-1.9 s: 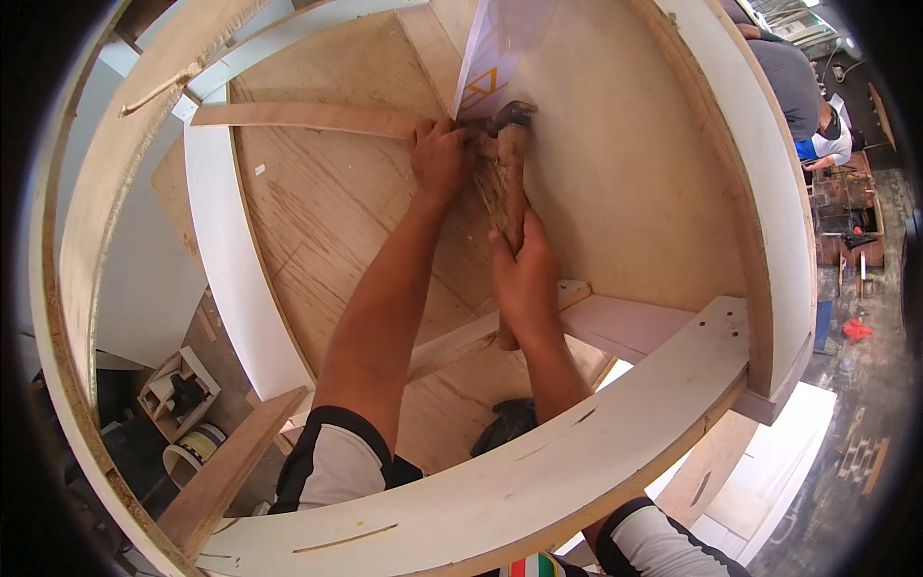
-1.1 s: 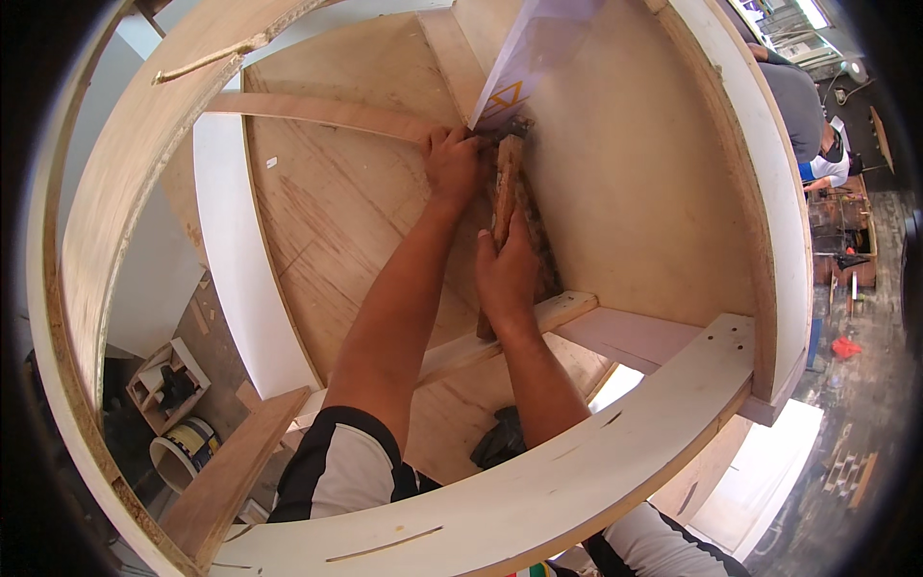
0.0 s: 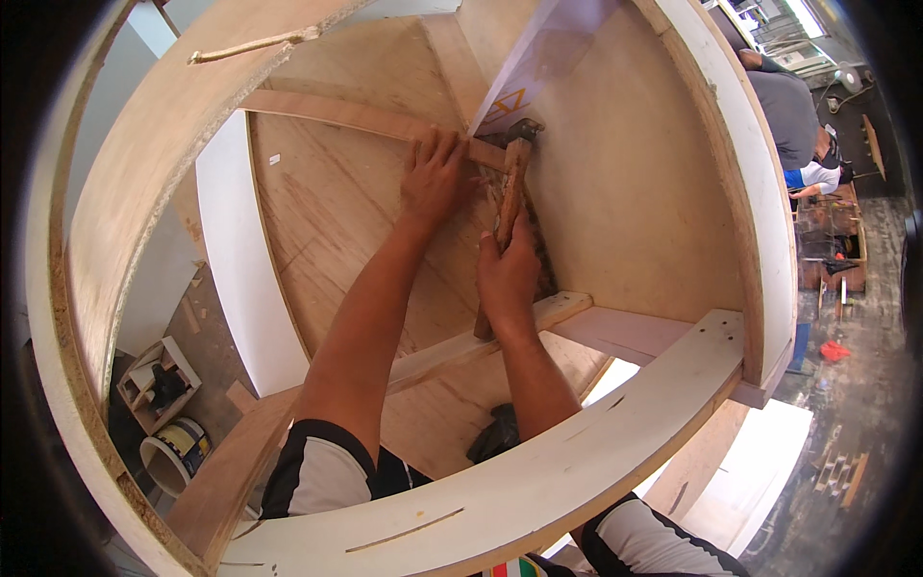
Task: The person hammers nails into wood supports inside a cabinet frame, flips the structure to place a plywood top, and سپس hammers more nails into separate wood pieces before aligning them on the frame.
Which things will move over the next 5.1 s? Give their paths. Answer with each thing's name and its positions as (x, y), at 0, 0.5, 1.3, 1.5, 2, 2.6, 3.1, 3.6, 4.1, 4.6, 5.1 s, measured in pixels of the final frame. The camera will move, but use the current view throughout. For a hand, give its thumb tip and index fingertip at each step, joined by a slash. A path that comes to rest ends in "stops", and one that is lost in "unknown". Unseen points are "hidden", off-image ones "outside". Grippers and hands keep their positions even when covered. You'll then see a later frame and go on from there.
wooden-handled claw hammer: (509, 205) (496, 211) (495, 210) (508, 207) (505, 208) (508, 207) (511, 211) (498, 217) (491, 221) (490, 213) (483, 211)
left hand: (475, 178)/(466, 143) (476, 183)/(467, 141) (479, 183)/(470, 143) (477, 183)/(469, 143) (477, 187)/(472, 145) (505, 195)/(488, 147) (501, 187)/(486, 149) (492, 198)/(483, 153) (445, 173)/(439, 136) (449, 175)/(444, 139) (442, 181)/(441, 139)
right hand: (485, 233)/(518, 205) (479, 235)/(510, 208) (482, 234)/(508, 206) (483, 234)/(511, 207) (483, 240)/(511, 210) (487, 238)/(511, 206) (493, 236)/(520, 214) (473, 237)/(504, 211) (456, 236)/(471, 231) (480, 211)/(484, 222) (469, 207)/(475, 219)

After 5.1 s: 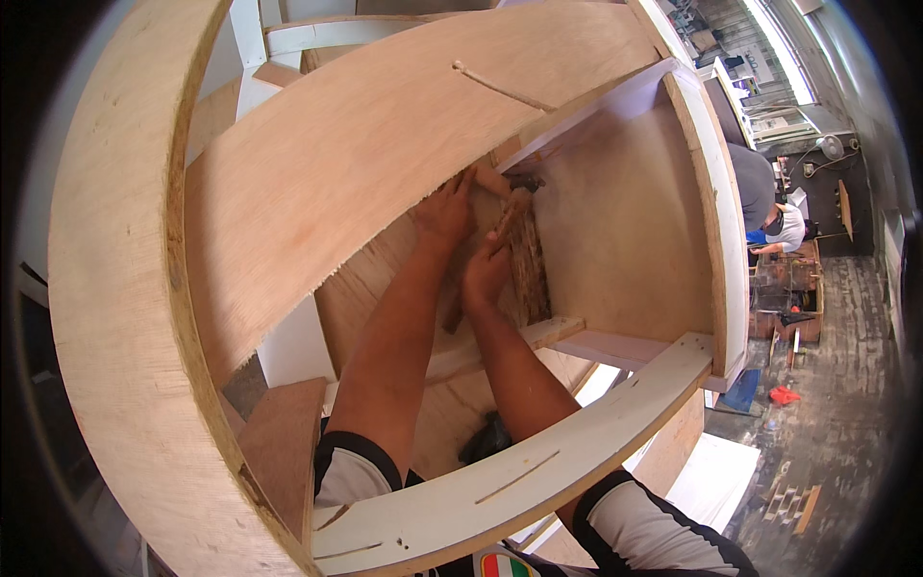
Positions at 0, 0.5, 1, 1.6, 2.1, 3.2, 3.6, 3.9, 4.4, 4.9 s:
wooden-handled claw hammer: (498, 238) (504, 235) (480, 233) (493, 246) (503, 243) (511, 242) (506, 242) (511, 244) (529, 334) (541, 460)
left hand: (462, 205)/(469, 168) (461, 207)/(471, 165) (464, 201)/(465, 173) (462, 211)/(469, 170) (465, 209)/(471, 168) (467, 219)/(470, 170) (467, 213)/(471, 168) (463, 210)/(470, 165) (501, 287)/(481, 279) (513, 458)/(511, 449)
right hand: (489, 233)/(487, 244) (492, 236)/(491, 247) (466, 246)/(485, 257) (483, 242)/(493, 246) (508, 243)/(497, 255) (517, 240)/(514, 248) (506, 238)/(500, 250) (514, 237)/(503, 248) (530, 347)/(508, 352) (529, 471)/(522, 469)

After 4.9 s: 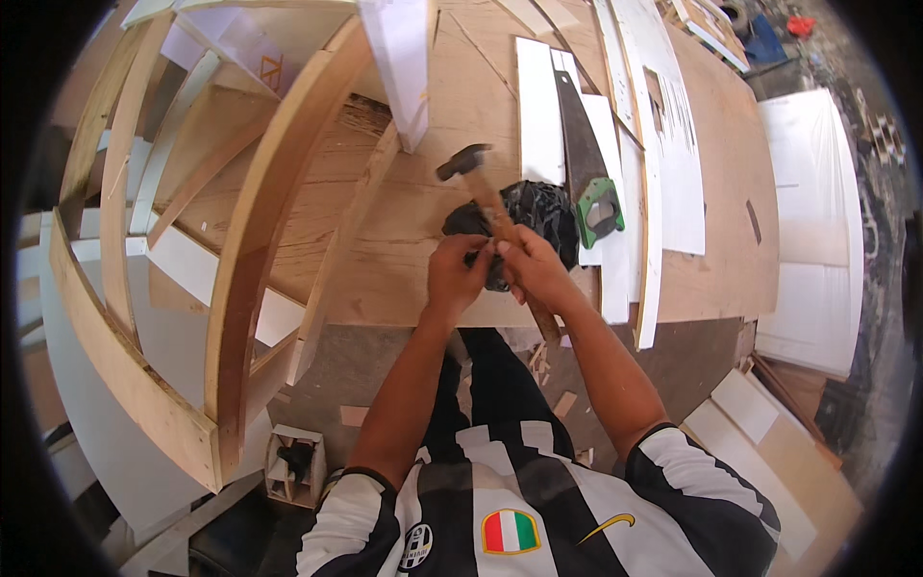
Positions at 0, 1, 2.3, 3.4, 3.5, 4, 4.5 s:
wooden-handled claw hammer: (502, 228) (581, 261) (416, 240) (345, 110) (338, 107) (328, 114) (326, 115)
left hand: (487, 247)/(483, 242) (547, 235)/(541, 232) (422, 291)/(415, 282) (309, 105)/(304, 104) (310, 104)/(306, 102) (312, 99)/(308, 96) (312, 96)/(307, 95)
right hand: (497, 247)/(496, 251) (569, 264)/(569, 265) (421, 275)/(425, 260) (341, 130)/(354, 124) (330, 126)/(346, 118) (321, 126)/(331, 103) (320, 130)/(332, 107)

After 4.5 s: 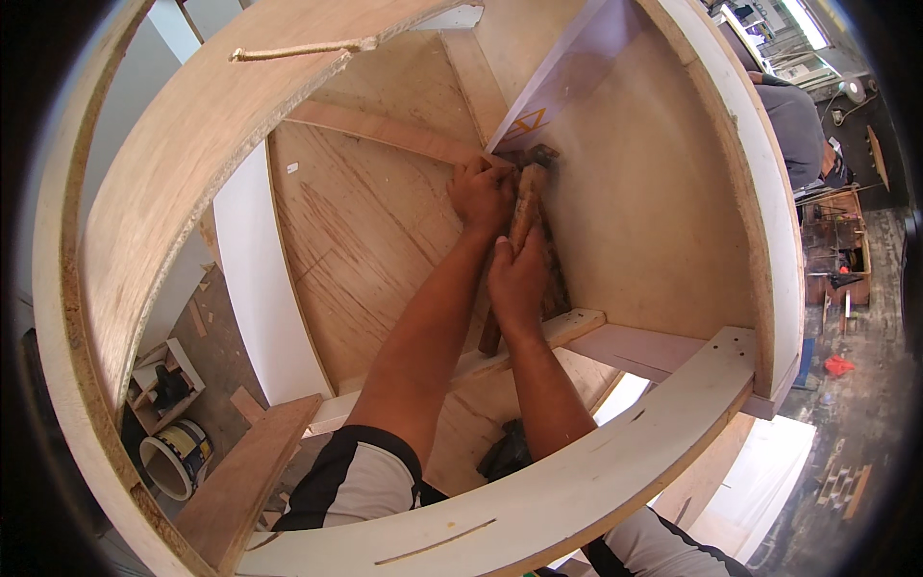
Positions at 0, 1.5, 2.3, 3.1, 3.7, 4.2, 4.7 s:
left hand: (512, 177)/(508, 170) (488, 208)/(480, 160) stops

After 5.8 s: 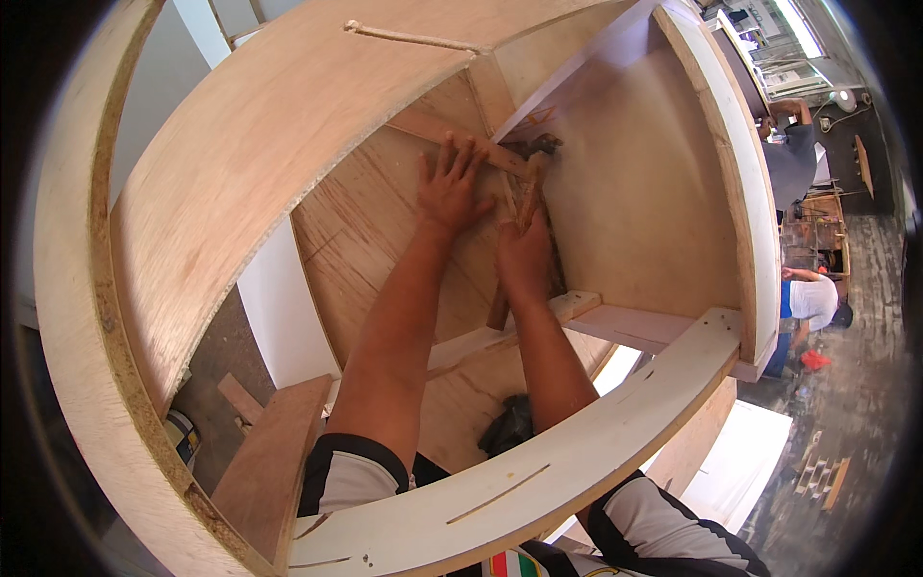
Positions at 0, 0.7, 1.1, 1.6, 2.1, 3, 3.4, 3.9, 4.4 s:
wooden-handled claw hammer: (526, 212) (534, 261) (536, 328) (559, 404) (578, 421) hidden hidden hidden hidden
plywood cabinet frame: (430, 277) (430, 277) (430, 277) (430, 277) (430, 277) (376, 141) (383, 130) (332, 46) (403, 77)
left hand: (491, 204)/(485, 149) (492, 200)/(479, 155) (477, 261)/(461, 244) (488, 337)/(474, 314) (461, 337)/(440, 321) (236, 433)/(240, 406) (88, 140)/(104, 123) unknown
right hand: (510, 222)/(527, 203) (509, 268)/(518, 265) (504, 356)/(515, 339) (533, 407)/(550, 384) (555, 424)/(567, 411) (681, 340)/(640, 323) (670, 317)/(658, 314) (686, 347)/(650, 339) (681, 357)/(644, 358)

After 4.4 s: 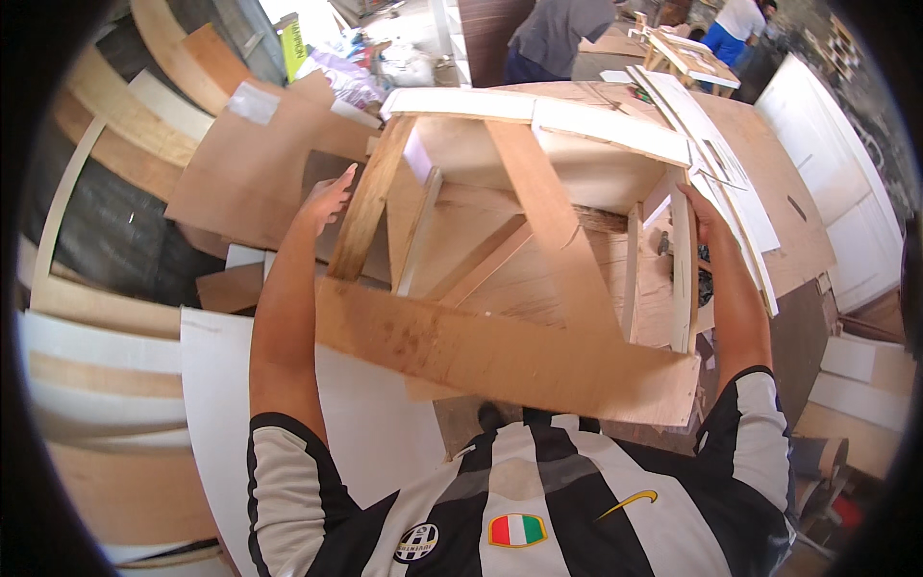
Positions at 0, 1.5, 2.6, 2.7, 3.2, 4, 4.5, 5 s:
plywood cabinet frame: (512, 245) (525, 170) (530, 280) (532, 285) (545, 280) (563, 265) (572, 271) (518, 251)
left hand: (352, 168)/(347, 186) (343, 207)/(339, 174) (257, 285)/(279, 238) (240, 267)/(269, 217) (266, 236)/(280, 209) (254, 227)/(266, 213) (260, 271)/(272, 252) (297, 232)/(297, 217)
right hand: (679, 186)/(672, 202) (707, 157)/(706, 146) (780, 236)/(762, 213) (769, 218)/(753, 209) (761, 213)/(745, 207) (757, 208)/(737, 203) (741, 208)/(753, 189) (534, 201)/(520, 150)

